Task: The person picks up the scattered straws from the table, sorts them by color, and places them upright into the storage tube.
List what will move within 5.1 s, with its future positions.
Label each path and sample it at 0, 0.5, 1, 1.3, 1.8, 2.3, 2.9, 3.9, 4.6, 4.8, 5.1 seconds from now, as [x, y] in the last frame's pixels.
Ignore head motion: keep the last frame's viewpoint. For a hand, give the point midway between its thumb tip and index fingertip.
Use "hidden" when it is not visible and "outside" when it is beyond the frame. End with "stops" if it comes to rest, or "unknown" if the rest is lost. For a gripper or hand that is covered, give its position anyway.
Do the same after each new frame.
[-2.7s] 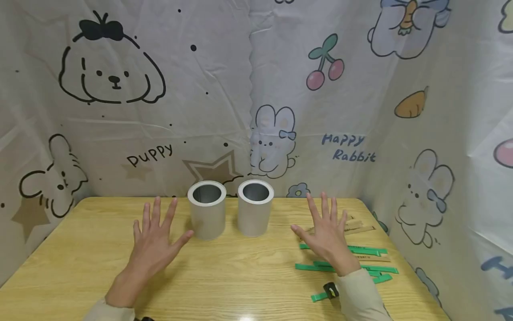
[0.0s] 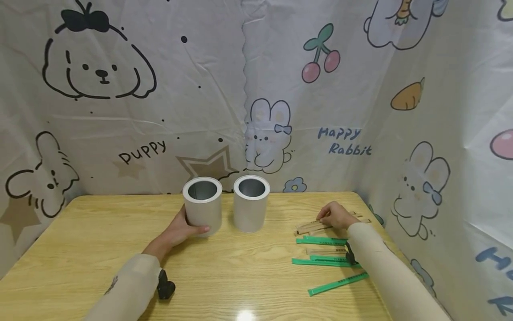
brown paper-wrapped straw: [329, 219] [330, 207] [247, 151] [219, 145] [199, 176] stops
brown paper-wrapped straw: [331, 223] [331, 223] [331, 223] [331, 223] [331, 223] [331, 223] [321, 217] [202, 155] [187, 178] stops
right hand: [317, 219] [311, 203] [247, 144] [217, 140] [231, 160] [307, 207] [311, 212] [203, 144] [250, 174] [281, 188] [306, 211]

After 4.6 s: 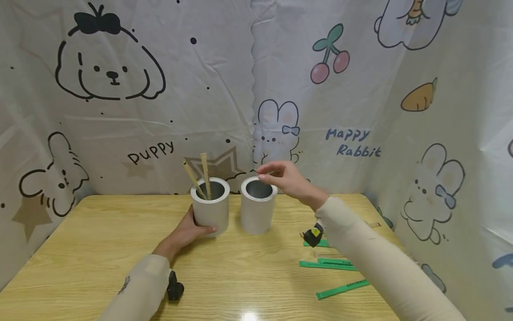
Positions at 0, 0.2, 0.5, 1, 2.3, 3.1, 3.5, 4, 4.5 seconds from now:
brown paper-wrapped straw: [336, 231] [336, 231] [336, 231] [335, 232] [210, 155] [199, 179] stops
right hand: [258, 175] [289, 189] [314, 213] [324, 229] [211, 153] [271, 185] [309, 205] [333, 227] [336, 229]

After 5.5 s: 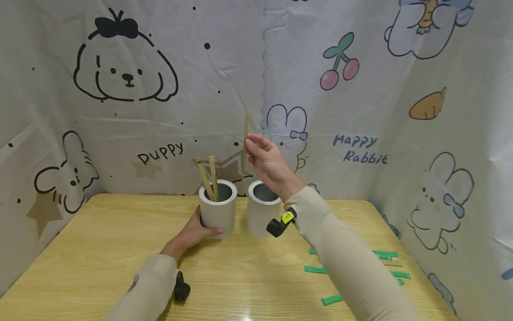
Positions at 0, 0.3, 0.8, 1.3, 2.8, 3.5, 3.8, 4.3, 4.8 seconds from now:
brown paper-wrapped straw: [245, 144] [218, 164] [202, 180] stops
brown paper-wrapped straw: [389, 263] [389, 263] [389, 263] [389, 263] [353, 240] [285, 170] [253, 148] [225, 166] [221, 178]
right hand: [246, 140] [216, 157] [255, 181] [306, 219] [340, 237] [282, 165] [252, 144] [225, 161] [226, 174]

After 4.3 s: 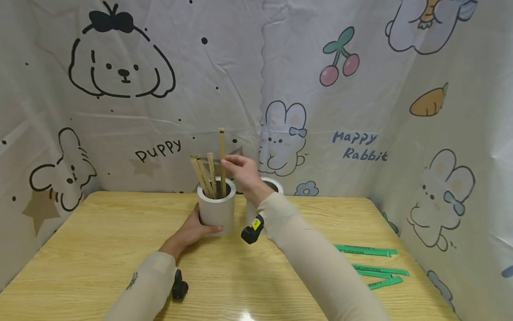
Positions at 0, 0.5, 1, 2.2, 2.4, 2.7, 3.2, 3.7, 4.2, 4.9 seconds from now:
brown paper-wrapped straw: [223, 163] [220, 176] stops
left hand: [216, 211] [215, 210] [215, 209] [215, 209] [215, 209] [212, 209] [204, 208] [194, 208] [190, 213] [204, 225]
right hand: [223, 159] [225, 172] [222, 179] [232, 203] [234, 209] [245, 215] [267, 229] [282, 232] [303, 234] [322, 237]

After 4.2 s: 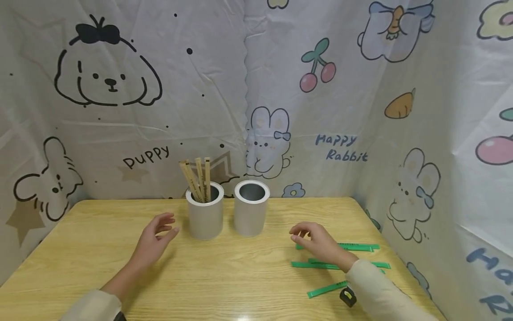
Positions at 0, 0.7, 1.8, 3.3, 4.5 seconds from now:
green paper-wrapped straw: [345, 246] [345, 246] [339, 243] [342, 240] [240, 179]
left hand: [178, 217] [193, 228] [236, 223] [246, 211] [246, 212]
right hand: [289, 233] [308, 235] [329, 237] [334, 237] [262, 177]

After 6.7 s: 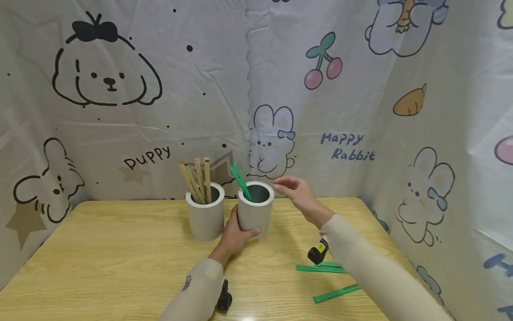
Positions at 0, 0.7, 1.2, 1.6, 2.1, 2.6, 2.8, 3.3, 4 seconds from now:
green paper-wrapped straw: [333, 265] [333, 265] [353, 265] [347, 242] [289, 162] [264, 174] [246, 177] stops
right hand: [273, 185] [339, 247] [345, 262] [337, 239] [290, 166] [268, 175] [278, 181] [321, 236] [337, 265]

